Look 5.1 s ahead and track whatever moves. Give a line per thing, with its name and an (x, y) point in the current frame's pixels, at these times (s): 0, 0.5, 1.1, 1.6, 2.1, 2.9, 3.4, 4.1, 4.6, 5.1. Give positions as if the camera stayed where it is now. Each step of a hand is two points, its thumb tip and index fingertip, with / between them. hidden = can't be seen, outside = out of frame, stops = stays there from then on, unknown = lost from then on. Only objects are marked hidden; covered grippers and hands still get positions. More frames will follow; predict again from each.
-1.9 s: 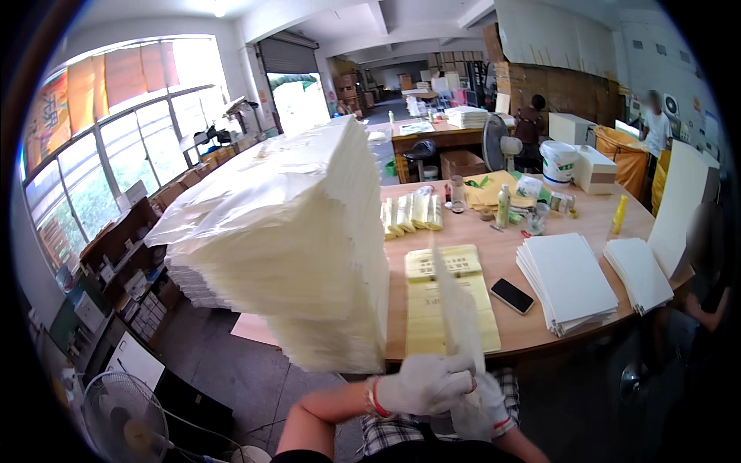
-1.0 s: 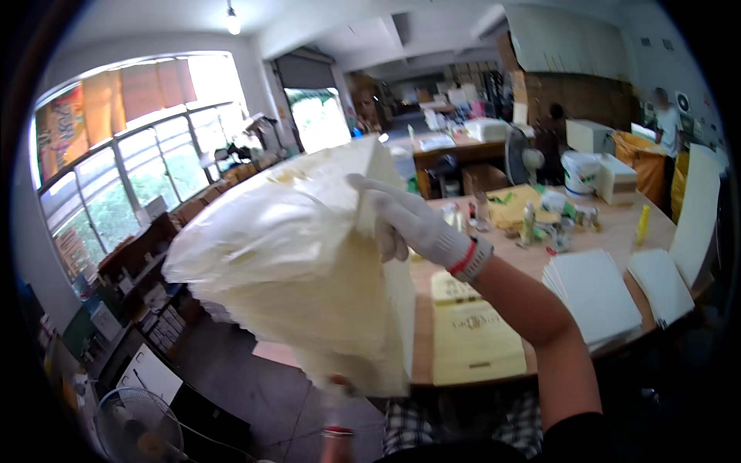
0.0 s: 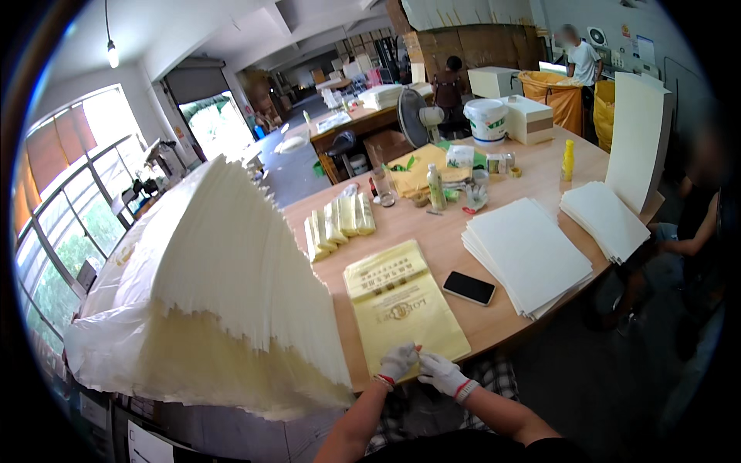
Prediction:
yellow printed plastic bag: (403, 310) (396, 303) (395, 315) (399, 321) (398, 330) (415, 333) (417, 346) (417, 383) (414, 374) (409, 355)
white cardboard sheet: (533, 252) (533, 252) (529, 253) (529, 242) (494, 348) (445, 353) (426, 373) (414, 393) (408, 376) (406, 369)
left hand: (417, 346)/(411, 350) (402, 318)/(404, 316) (399, 355)/(383, 339) (477, 377)/(478, 369) (468, 386)/(467, 367) (460, 365)/(455, 353) (400, 358)/(397, 352) (396, 447)/(386, 440) (387, 453)/(387, 450) (422, 422)/(417, 419)
right hand: (427, 359)/(418, 359) (416, 347)/(418, 337) (515, 319)/(521, 287) (535, 280)/(539, 271) (538, 347)/(529, 346) (479, 376)/(478, 366) (461, 335)/(469, 317) (472, 421)/(475, 395) (485, 427)/(478, 415) (457, 397)/(447, 391)

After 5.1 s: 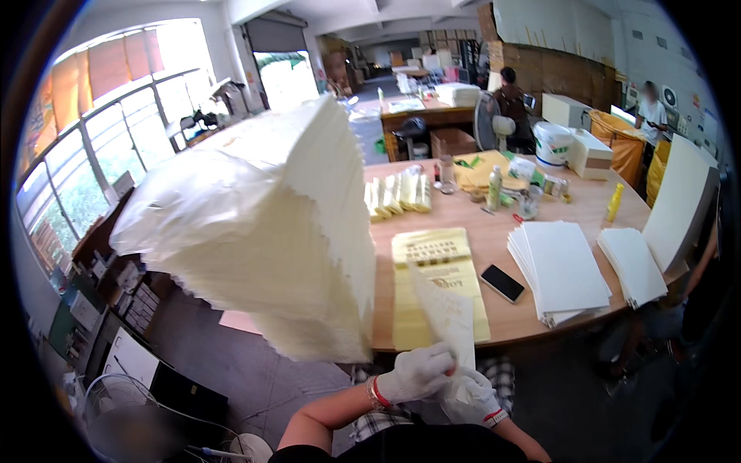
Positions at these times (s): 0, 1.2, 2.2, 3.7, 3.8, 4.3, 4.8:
yellow printed plastic bag: (446, 318) (255, 135) stops
yellow printed plastic bag: (435, 275) (435, 275) (444, 281) (441, 286) (441, 288) (442, 300) (460, 309)
white cardboard sheet: (566, 266) (566, 266) (566, 266) (545, 306) (532, 327) (531, 324) (474, 338)
left hand: (446, 376)/(444, 371) (384, 361)/(385, 359) (435, 302)/(436, 309) (511, 343)/(518, 340) (498, 353)/(502, 346) (492, 381)/(495, 350) (490, 354)/(495, 334)
right hand: (468, 377)/(460, 370) (427, 232)/(402, 230) (449, 318)/(446, 317) (523, 350)/(522, 342) (517, 371)/(517, 366) (507, 359)/(515, 348) (486, 364)/(491, 357)

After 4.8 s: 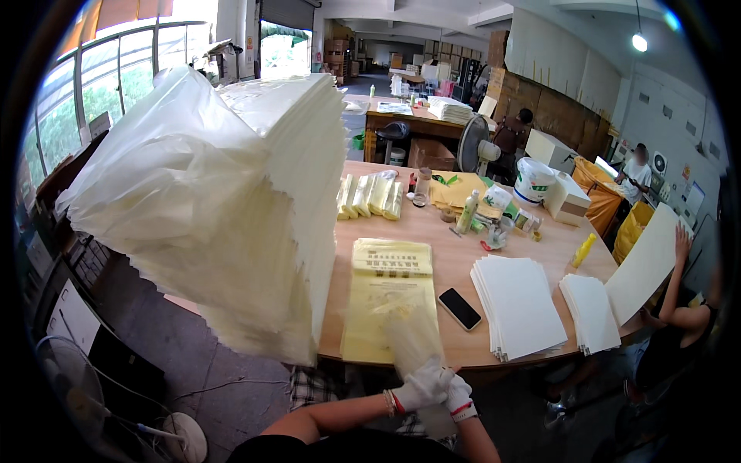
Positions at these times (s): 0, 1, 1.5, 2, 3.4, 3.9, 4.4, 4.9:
yellow printed plastic bag: (408, 328) (390, 371) (387, 356) (382, 344) (205, 116) (200, 100) stops
white cardboard sheet: (419, 359) (390, 380) (392, 351) (387, 347) hidden hidden hidden hidden
left hand: (435, 378)/(442, 359) (339, 410)/(336, 404) (323, 425)/(322, 423) (362, 397)/(366, 394) (186, 317)/(192, 317) (386, 358)/(385, 351) (384, 349)/(378, 349) (388, 314)/(385, 302)
right hand: (426, 384)/(432, 377) (422, 419)/(432, 402) (425, 434)/(425, 420) (408, 400)/(404, 394) (281, 116)/(270, 119) (396, 410)/(396, 408) (382, 416)/(385, 410) (402, 362)/(401, 323)

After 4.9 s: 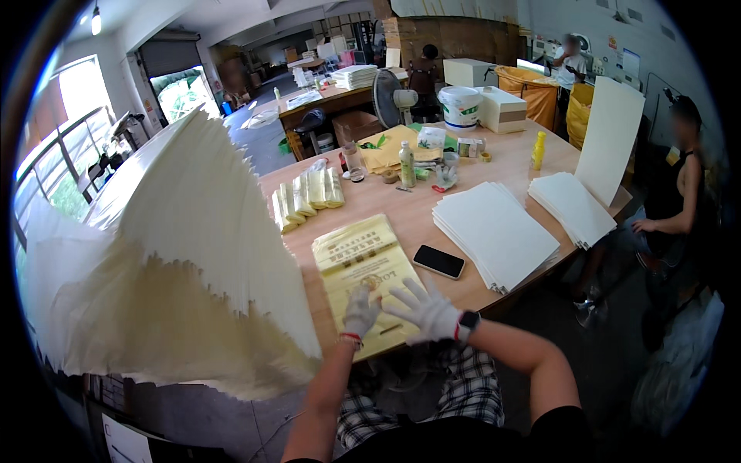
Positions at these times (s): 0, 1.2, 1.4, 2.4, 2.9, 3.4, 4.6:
left hand: (379, 297)/(371, 287) (329, 306)/(305, 304) (340, 342)/(318, 339) (346, 385)/(340, 382) (342, 394)/(332, 388) (358, 397)/(349, 393) (360, 389)/(358, 384)
right hand: (409, 339)/(389, 304) (547, 249)/(563, 221) (539, 303)/(548, 296) (468, 353)/(467, 339) (465, 359)/(467, 359) (459, 376)/(463, 378) (463, 373)/(470, 374)

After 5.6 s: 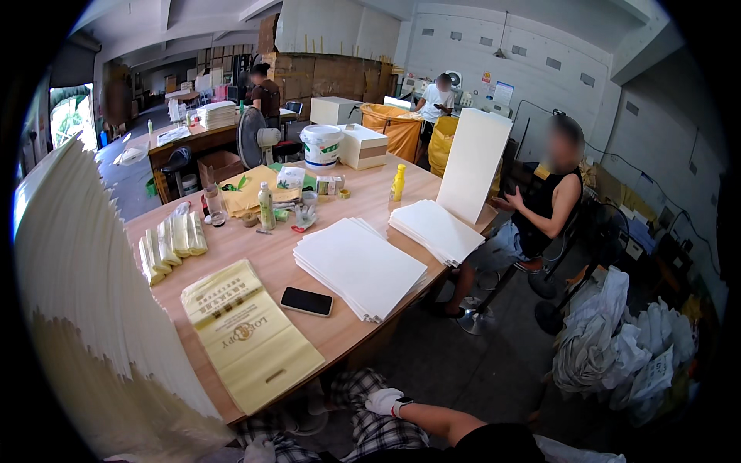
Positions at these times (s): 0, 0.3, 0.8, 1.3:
left hand: (270, 442)/(264, 437) (270, 443)/(265, 438) (272, 443)/(264, 437) (309, 432)/(299, 425)
right hand: (366, 402)/(373, 403) (366, 403)/(373, 403) (366, 403)/(375, 403) (467, 408)/(468, 412)

